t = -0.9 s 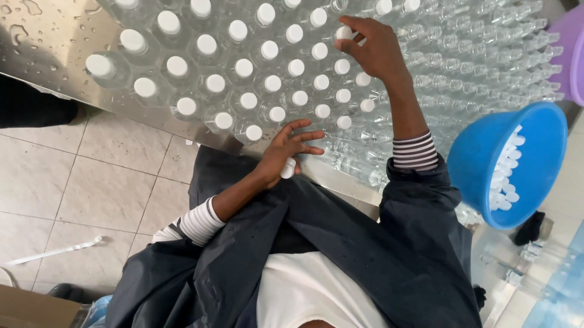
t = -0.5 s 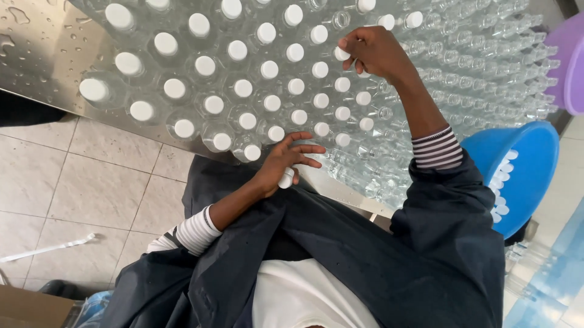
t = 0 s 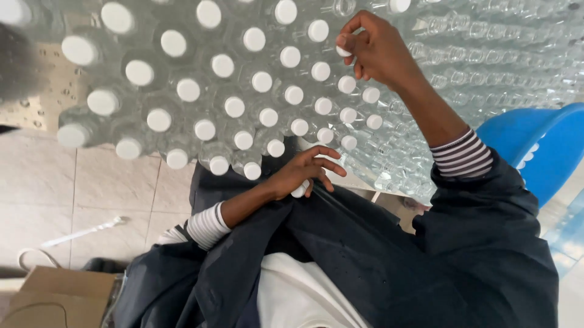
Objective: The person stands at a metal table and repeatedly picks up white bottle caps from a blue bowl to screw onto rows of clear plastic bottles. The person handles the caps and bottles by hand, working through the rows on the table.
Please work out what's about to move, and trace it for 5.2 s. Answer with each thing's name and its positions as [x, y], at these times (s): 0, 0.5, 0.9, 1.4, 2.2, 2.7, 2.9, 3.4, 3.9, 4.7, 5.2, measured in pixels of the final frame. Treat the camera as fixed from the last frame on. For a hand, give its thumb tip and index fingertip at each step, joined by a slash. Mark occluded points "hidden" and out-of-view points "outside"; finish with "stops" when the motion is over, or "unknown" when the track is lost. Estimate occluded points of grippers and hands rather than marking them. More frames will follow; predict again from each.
white bottle cap: [297, 191] [296, 192] [300, 189] [298, 188] outside [348, 7] [348, 9] [340, 5] hidden hidden hidden
white bottle cap: [303, 184] [302, 185] [305, 182] [301, 179] [290, 188] [294, 185] [293, 183] [295, 181] [295, 188] outside outside
left hand: [326, 167]/[340, 158] [324, 169]/[337, 162] [326, 163]/[336, 159] [295, 145]/[317, 141] [294, 155]/[305, 163] [303, 150]/[311, 159] [304, 151]/[312, 157] [314, 153]/[319, 161] [292, 155]/[309, 158] [232, 209]/[246, 182] [203, 193]/[214, 174]
right hand: [337, 37]/[345, 43] [342, 50]/[341, 40] [343, 45]/[348, 45] [309, 206]/[309, 187] [349, 9]/outside outside/[348, 11] outside/[349, 15] outside/[348, 7] unknown

